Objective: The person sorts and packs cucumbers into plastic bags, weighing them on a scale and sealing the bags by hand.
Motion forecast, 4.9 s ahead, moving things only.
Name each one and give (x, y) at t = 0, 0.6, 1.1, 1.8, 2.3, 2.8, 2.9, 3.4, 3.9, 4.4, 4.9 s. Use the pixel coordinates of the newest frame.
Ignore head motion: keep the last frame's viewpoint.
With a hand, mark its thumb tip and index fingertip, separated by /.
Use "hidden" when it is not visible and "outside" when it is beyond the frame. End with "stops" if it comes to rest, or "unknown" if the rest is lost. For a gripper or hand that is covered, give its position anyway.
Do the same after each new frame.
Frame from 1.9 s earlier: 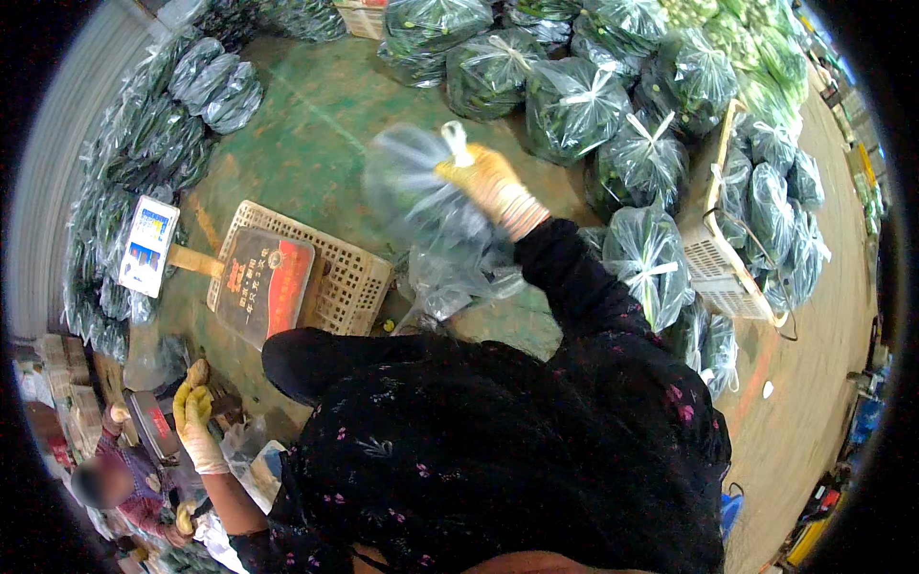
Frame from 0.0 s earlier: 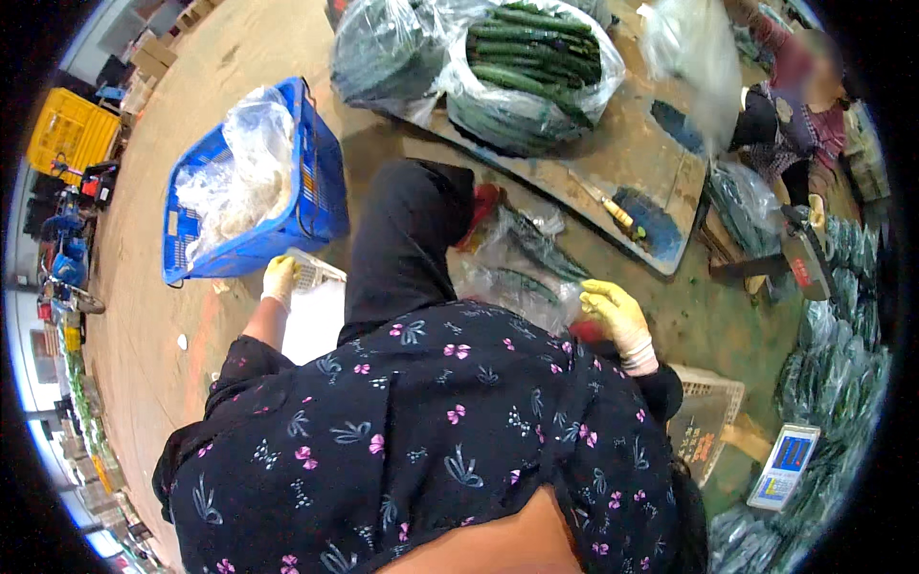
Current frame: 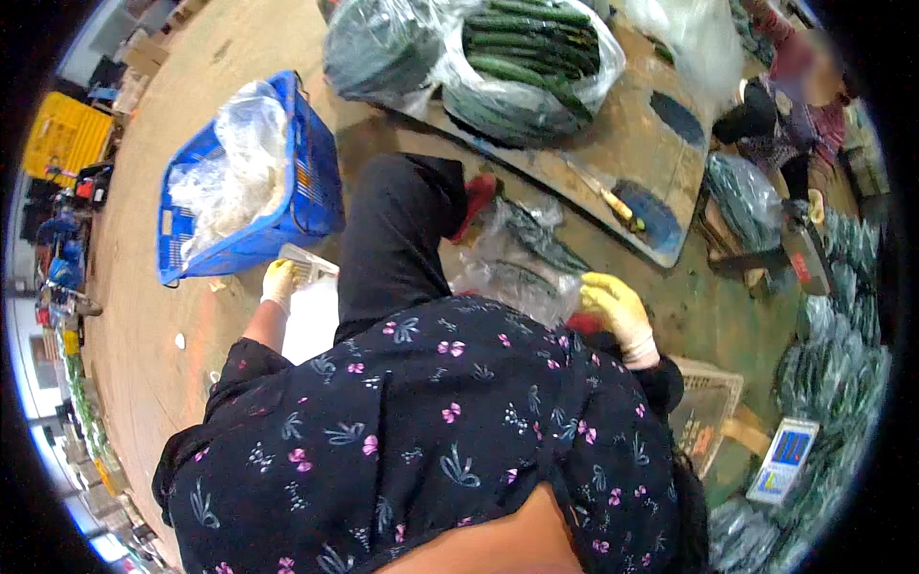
small clear plastic bag with cucumbers: (517, 258) (521, 264) (529, 260) (542, 182) (522, 212) (540, 206) (549, 206) (525, 174) (512, 178) (510, 167) (533, 193)
large open bag of cucumbers: (530, 67) (530, 67) (530, 67) (530, 67) (530, 67) (530, 67) (530, 67) (518, 40) (519, 45) (528, 55) (528, 55)
long green cucumber: (538, 80) (538, 80) (538, 80) (538, 80) (538, 80) (538, 80) (538, 80) (538, 80) (538, 80) (502, 62) (558, 9)
left hand: (291, 253)/(293, 252) (449, 170)/(453, 143) (467, 253)/(465, 250) (470, 125)/(479, 127) (427, 198)/(440, 172) (455, 132)/(474, 137) (472, 142)/(489, 139) (472, 132)/(492, 128) (464, 135)/(485, 133) (467, 131)/(488, 129) (467, 129)/(491, 127)
right hand: (593, 289)/(587, 277) (547, 313)/(566, 285) (578, 290)/(578, 291) (654, 240)/(652, 237) (651, 257)/(647, 246) (665, 257)/(666, 248) (670, 255)/(670, 249) (518, 99)/(520, 88) (500, 138)/(493, 118) (554, 121)/(565, 104) (594, 95)/(590, 86)

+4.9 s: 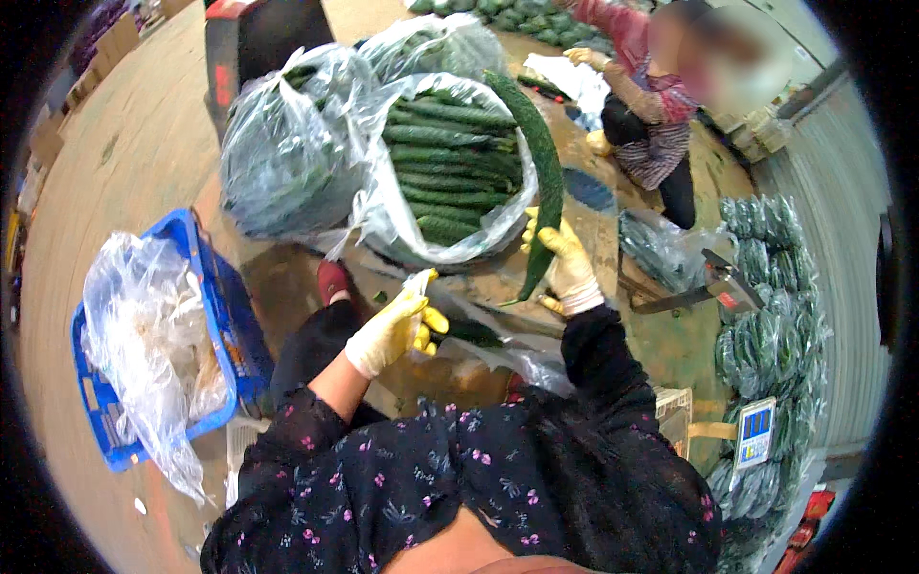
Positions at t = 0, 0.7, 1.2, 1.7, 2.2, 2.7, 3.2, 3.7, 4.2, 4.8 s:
long green cucumber: (546, 172) (473, 292) (481, 326) (479, 332) (474, 333) (474, 334) (476, 334) (467, 337) (471, 339) (474, 336)
left hand: (420, 296)/(433, 275) (410, 288)/(430, 272) stops
right hand: (544, 230)/(532, 212) (484, 336)/(476, 310) (516, 347)/(512, 325) (509, 341)/(503, 326) (505, 339)/(499, 329) (506, 340)/(501, 327) (505, 340)/(498, 325) stops

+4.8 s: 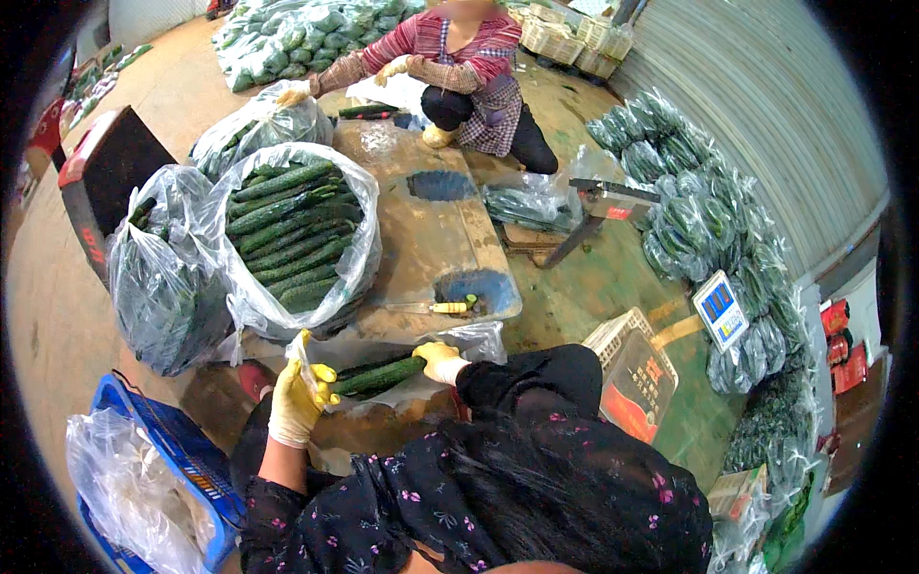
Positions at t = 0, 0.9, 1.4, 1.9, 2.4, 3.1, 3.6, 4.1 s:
small clear plastic bag with cucumbers: (395, 367) (394, 370) (410, 387) (415, 384) (421, 375) (409, 368) (404, 370) (393, 377)
left hand: (289, 360)/(303, 338) (278, 351)/(306, 335) (306, 352)/(327, 341) (344, 332)/(365, 327) (353, 331)/(379, 330) (342, 331)/(367, 327) (344, 324)/(366, 320) (332, 328)/(353, 322)
right hand: (424, 366)/(413, 358) (467, 339)/(465, 330) (472, 359)/(479, 350) (466, 374)/(471, 376) (388, 293)/(380, 268) (379, 269)/(379, 269) (369, 281)/(376, 279) (379, 328)/(385, 316)

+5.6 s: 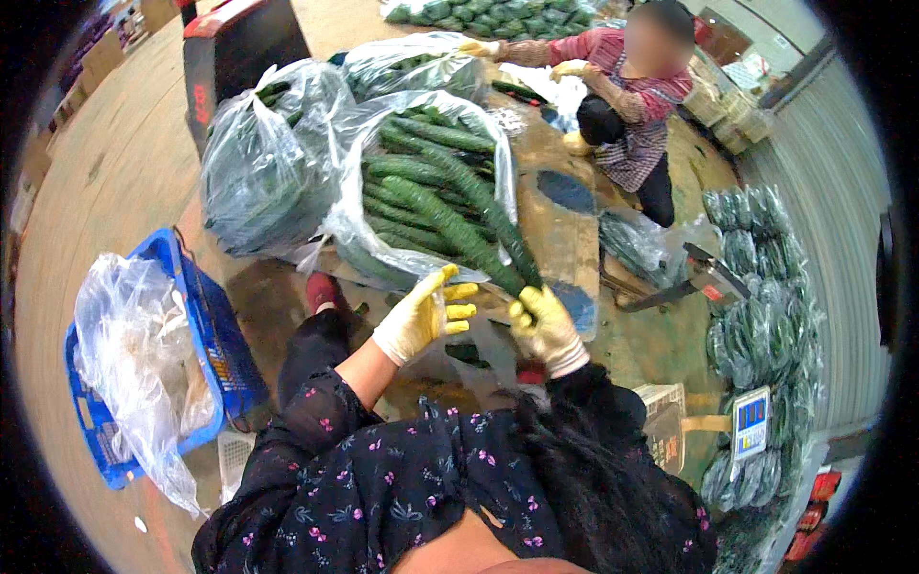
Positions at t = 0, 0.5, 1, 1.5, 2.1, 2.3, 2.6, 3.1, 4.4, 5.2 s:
small clear plastic bag with cucumbers: (471, 356) (464, 382) (482, 366) (463, 349) (475, 354) (483, 354) (486, 352) (483, 351) (480, 353) (485, 345)
pair of green cucumbers: (471, 222) (451, 296) (489, 283) (458, 334) (479, 359) (479, 359) (479, 359) (479, 359) hidden hidden
left hand: (434, 273)/(459, 267) (446, 278)/(462, 261) (465, 294)/(476, 278) (409, 284)/(449, 292) (396, 284)/(448, 304) (396, 278)/(446, 298) (429, 289)/(456, 306) (431, 287)/(458, 305) (439, 299)/(463, 308) (445, 302)/(464, 308)
right hand: (526, 290)/(517, 291) (482, 373)/(475, 350) (475, 359)/(478, 320) (459, 368)/(452, 328) (547, 373)/(554, 353) (554, 377)/(560, 358) (533, 380)/(537, 354) (533, 374)/(539, 344) (489, 258)/(488, 239) (475, 206)/(483, 191)

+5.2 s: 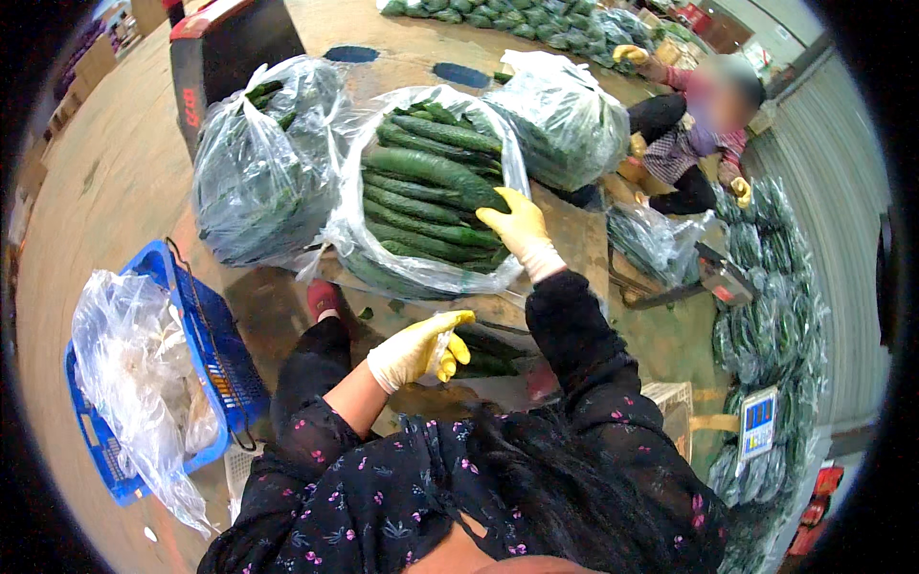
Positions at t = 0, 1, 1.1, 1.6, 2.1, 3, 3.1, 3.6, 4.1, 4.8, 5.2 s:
small clear plastic bag with cucumbers: (495, 359) (505, 370) (502, 365) (507, 358) (493, 361) (483, 363) (487, 363) (492, 376) (486, 386) (483, 381) (498, 372)
curved green cucumber: (442, 172) (683, 288) (725, 285) (731, 281) (648, 338) (737, 246) (711, 261) (685, 295) (692, 291) (580, 342) (575, 326)
left hand: (454, 315)/(474, 319) (433, 312)/(451, 334) (427, 320)/(439, 333) (447, 340)/(452, 346) (441, 362)/(439, 363) (437, 374)/(438, 374) (437, 374)/(438, 373) (424, 378)/(431, 378) (419, 379)/(424, 378) (430, 345)/(441, 340) (443, 335)/(457, 329)
right hand: (484, 212)/(491, 195) (663, 321)/(651, 300) (686, 325)/(677, 298) (692, 300)/(693, 292) (641, 318)/(634, 316) (648, 290)/(665, 274) (655, 280)/(658, 265) (655, 293)/(653, 280) (618, 359)/(631, 339) (549, 345)/(548, 345) (547, 323)/(542, 321)

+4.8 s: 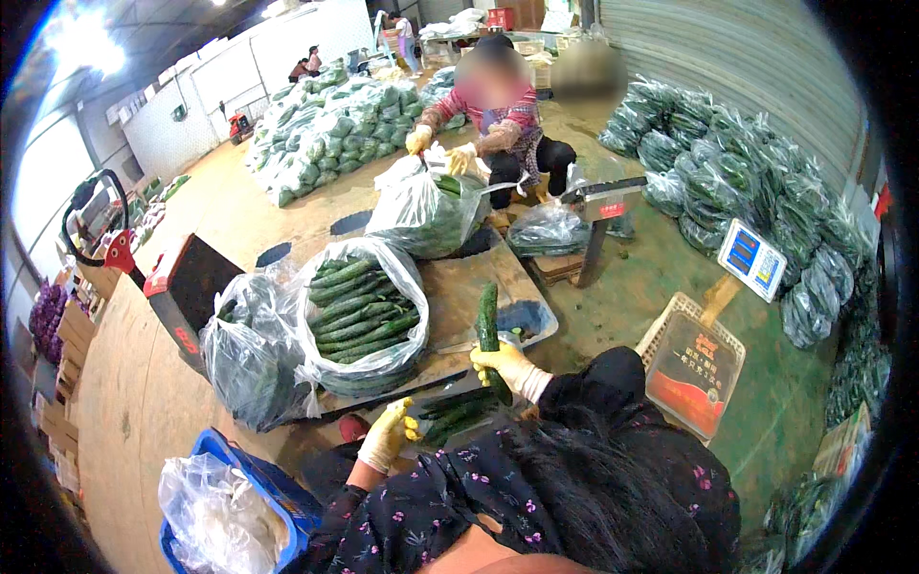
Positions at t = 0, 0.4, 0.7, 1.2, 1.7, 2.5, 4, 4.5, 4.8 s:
small clear plastic bag with cucumbers: (459, 412) (461, 398) (475, 386) (466, 385) (466, 383) (459, 390) (462, 382) (454, 380) (445, 382)
curved green cucumber: (490, 339) (473, 331) (446, 326) (467, 395) (467, 407) (477, 408) (543, 251) (525, 305) (522, 300)
left hand: (400, 406)/(412, 402) (400, 394)/(415, 388) (395, 384)/(411, 374) (392, 387)/(410, 376) (391, 382)/(412, 372) (389, 389)/(415, 381) (398, 385)/(422, 381) stops
right hand: (473, 356)/(476, 356) (455, 343)/(455, 344) (429, 372)/(418, 353) (479, 427)/(473, 417) (509, 418)/(501, 408) (521, 405)/(508, 397) (553, 267)/(539, 269) (527, 313)/(525, 312) (527, 302)/(533, 288)

